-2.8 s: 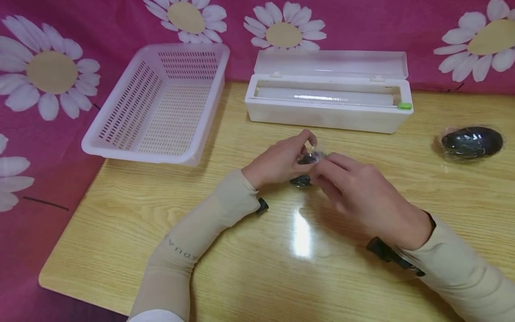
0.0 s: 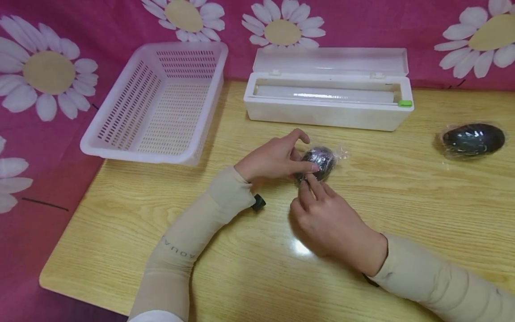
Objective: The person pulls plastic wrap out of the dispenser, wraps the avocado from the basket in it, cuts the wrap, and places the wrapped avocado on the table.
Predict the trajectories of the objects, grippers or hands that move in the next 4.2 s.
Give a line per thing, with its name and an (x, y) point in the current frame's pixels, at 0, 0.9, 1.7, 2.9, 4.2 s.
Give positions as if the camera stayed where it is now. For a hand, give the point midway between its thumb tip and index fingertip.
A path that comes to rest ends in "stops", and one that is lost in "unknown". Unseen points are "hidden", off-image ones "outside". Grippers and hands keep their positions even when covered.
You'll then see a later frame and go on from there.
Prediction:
right hand: (303, 204) (299, 209) (305, 200) (335, 150) (344, 152)

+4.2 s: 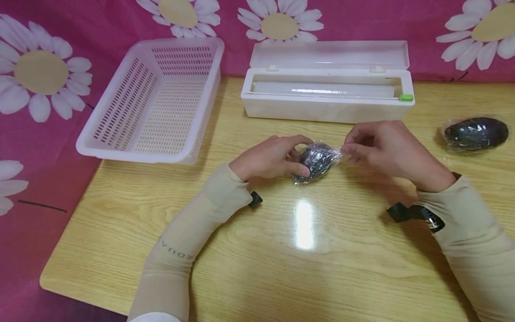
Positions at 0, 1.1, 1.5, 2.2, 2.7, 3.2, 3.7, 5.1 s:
left hand: (313, 158) (313, 159) (312, 159) (312, 159) (313, 158) (313, 161) (312, 159) (328, 160)
right hand: (343, 149) (345, 155) (343, 159) (335, 161) (336, 160) (337, 164) (323, 167) (329, 169)

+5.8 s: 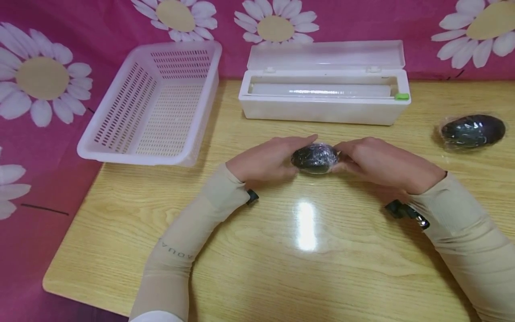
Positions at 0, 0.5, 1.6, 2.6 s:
dark avocado in plastic wrap: (315, 158) (315, 157) (350, 160) (425, 169)
left hand: (307, 154) (306, 154) (333, 161) (397, 168)
right hand: (331, 167) (332, 161) (361, 163) (434, 171)

